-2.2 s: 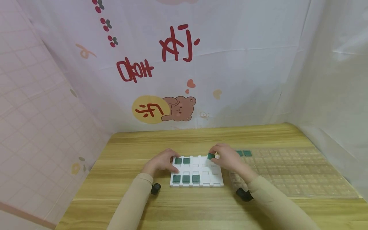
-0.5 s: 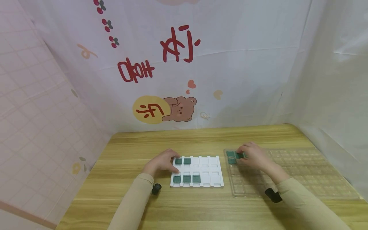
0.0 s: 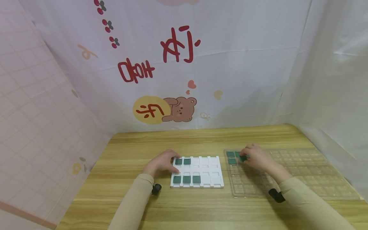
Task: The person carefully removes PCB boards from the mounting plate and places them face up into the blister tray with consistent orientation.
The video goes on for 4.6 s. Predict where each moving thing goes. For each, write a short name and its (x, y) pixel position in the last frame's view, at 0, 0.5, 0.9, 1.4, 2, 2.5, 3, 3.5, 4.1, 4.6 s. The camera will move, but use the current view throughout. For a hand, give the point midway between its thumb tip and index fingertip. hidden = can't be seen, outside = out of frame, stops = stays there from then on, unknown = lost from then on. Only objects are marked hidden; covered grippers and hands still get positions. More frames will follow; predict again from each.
right hand: (244, 160) (243, 162) (242, 162) (242, 162) (242, 160) (240, 156) (233, 151) (221, 154) (207, 165) (200, 172)

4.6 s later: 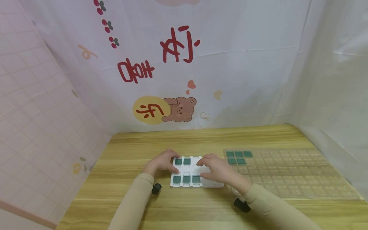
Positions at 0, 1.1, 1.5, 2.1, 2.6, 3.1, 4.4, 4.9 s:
small green square PCB: (196, 180) (196, 180) (196, 179) (196, 179) (196, 179) (196, 179) (207, 171) (216, 169)
right hand: (200, 172) (197, 181) (197, 181) (198, 181) (198, 181) (198, 181) (207, 174) (216, 172)

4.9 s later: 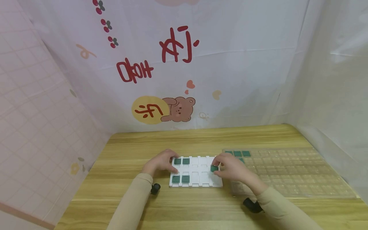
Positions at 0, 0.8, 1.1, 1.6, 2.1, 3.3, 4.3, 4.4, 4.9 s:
small green square PCB: (214, 169) (231, 163) (238, 161) (245, 159) (248, 158) (249, 159) stops
right hand: (215, 171) (233, 165) (238, 164) (244, 162) (249, 160) stops

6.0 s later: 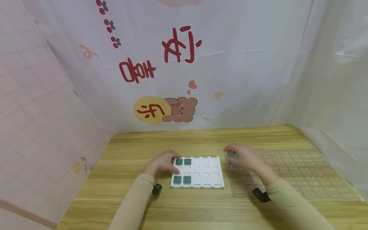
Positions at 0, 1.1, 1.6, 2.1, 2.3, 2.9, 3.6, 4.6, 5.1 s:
right hand: (227, 156) (199, 158) (192, 160) (188, 162) stops

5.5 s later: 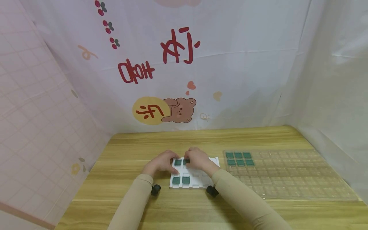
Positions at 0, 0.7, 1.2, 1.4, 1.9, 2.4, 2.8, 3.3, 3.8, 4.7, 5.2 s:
small green square PCB: (186, 162) (186, 162) (189, 161) (190, 160) (198, 159) (209, 156) (220, 156) (226, 156) (230, 160) (234, 167) (234, 169)
right hand: (187, 164) (186, 164) (188, 163) (190, 163) (198, 161) (210, 159) (220, 158) (227, 159) (232, 162) (235, 170) (236, 171)

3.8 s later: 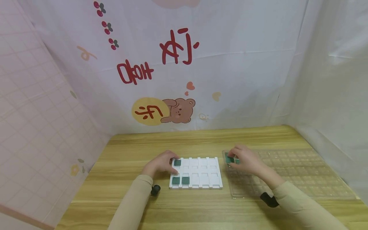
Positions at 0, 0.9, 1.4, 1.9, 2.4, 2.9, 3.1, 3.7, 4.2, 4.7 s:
small green square PCB: (229, 160) (233, 167) stops
right hand: (231, 162) (234, 170) (235, 171) (234, 171) (234, 171) (233, 171) (233, 169) (228, 165) (210, 162) (195, 165)

